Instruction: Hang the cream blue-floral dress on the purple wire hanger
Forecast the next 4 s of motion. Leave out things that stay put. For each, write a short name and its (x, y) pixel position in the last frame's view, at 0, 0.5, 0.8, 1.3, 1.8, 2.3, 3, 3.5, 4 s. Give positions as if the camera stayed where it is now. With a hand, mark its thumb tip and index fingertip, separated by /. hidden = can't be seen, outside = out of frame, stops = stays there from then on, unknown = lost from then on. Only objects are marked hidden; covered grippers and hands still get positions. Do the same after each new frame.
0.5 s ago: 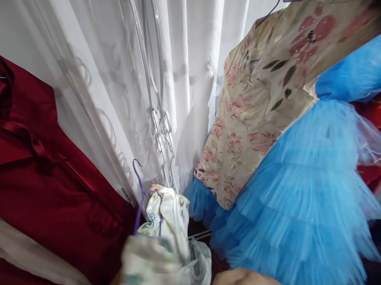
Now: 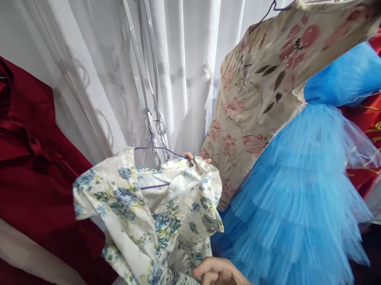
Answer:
cream blue-floral dress: hidden (171, 216) (169, 212) (169, 209) (158, 208) (161, 203) (188, 266) (191, 266) (205, 216)

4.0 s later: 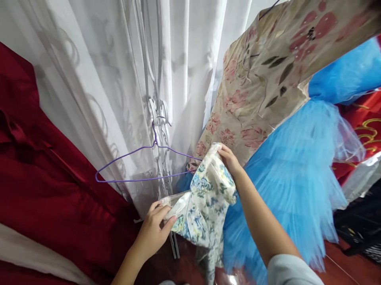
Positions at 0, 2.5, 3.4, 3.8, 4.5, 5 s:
cream blue-floral dress: (205, 206) (183, 232) (165, 202) (169, 207) (163, 219) (159, 206)
purple wire hanger: (154, 161) (172, 167) (164, 165) stops
left hand: (174, 217)/(174, 218) (136, 224)/(142, 210) (171, 234)/(165, 223) (174, 234)/(177, 242) (160, 199)/(161, 184) (136, 156)/(140, 157)
right hand: (213, 151)/(212, 151) (221, 161)/(218, 171) (171, 228)/(176, 236) (177, 204)/(176, 216) (175, 175)/(172, 181) (169, 181)/(169, 188)

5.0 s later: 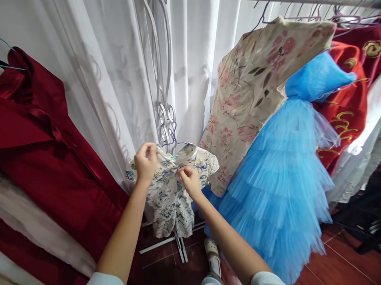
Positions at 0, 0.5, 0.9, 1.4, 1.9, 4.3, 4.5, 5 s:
cream blue-floral dress: (173, 188) (184, 195) (188, 226) (212, 197) (193, 186) (175, 199) (173, 199) (180, 187)
right hand: (179, 170)/(179, 175) (182, 191)/(181, 186) (182, 202)/(184, 209) (218, 157)/(210, 162) (196, 150)/(187, 150) (193, 194)/(194, 201) (191, 195)/(194, 203) (187, 199)/(191, 207)

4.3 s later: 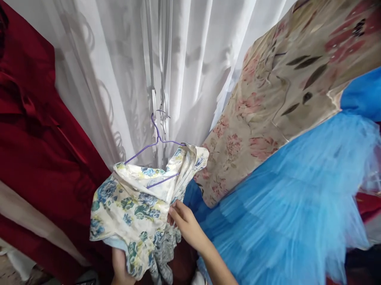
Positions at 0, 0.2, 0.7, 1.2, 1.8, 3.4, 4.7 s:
cream blue-floral dress: (149, 210) (147, 208) (159, 196) (164, 199) (161, 195) (199, 223) (157, 190)
right hand: (170, 209)/(171, 216) (168, 209)/(170, 218) (160, 215)/(163, 224) (164, 184)/(164, 190) (163, 164)/(163, 170) (212, 207)/(216, 209) (187, 158)/(182, 160)

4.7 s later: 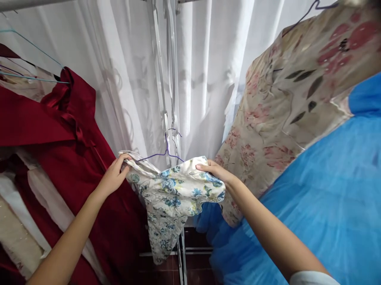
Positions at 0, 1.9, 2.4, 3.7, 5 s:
cream blue-floral dress: (171, 198) (173, 224) (167, 211) (176, 206) (199, 199)
left hand: (131, 166)/(133, 159) (145, 229)/(146, 224) (156, 235)/(152, 226) (168, 192)/(170, 182) (150, 214)/(154, 213)
right hand: (197, 168)/(194, 170) (226, 188)/(228, 181) (175, 220)/(177, 230) (182, 175)/(182, 183) (167, 221)/(163, 205)

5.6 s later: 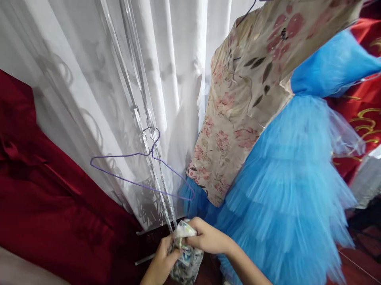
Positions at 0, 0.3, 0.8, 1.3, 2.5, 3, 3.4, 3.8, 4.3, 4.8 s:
cream blue-floral dress: (186, 253) (206, 242) (182, 219) (159, 197) (126, 239) (144, 223) (156, 213) (157, 206) (161, 209) (160, 206)
purple wire hanger: (146, 169) (146, 169) (146, 169) (146, 169) (91, 204) (133, 179) (152, 167) stops
left hand: (180, 249)/(178, 232) (179, 245)/(176, 237) (150, 237)/(148, 242) (93, 188)/(95, 182) (127, 166)/(137, 172) unknown

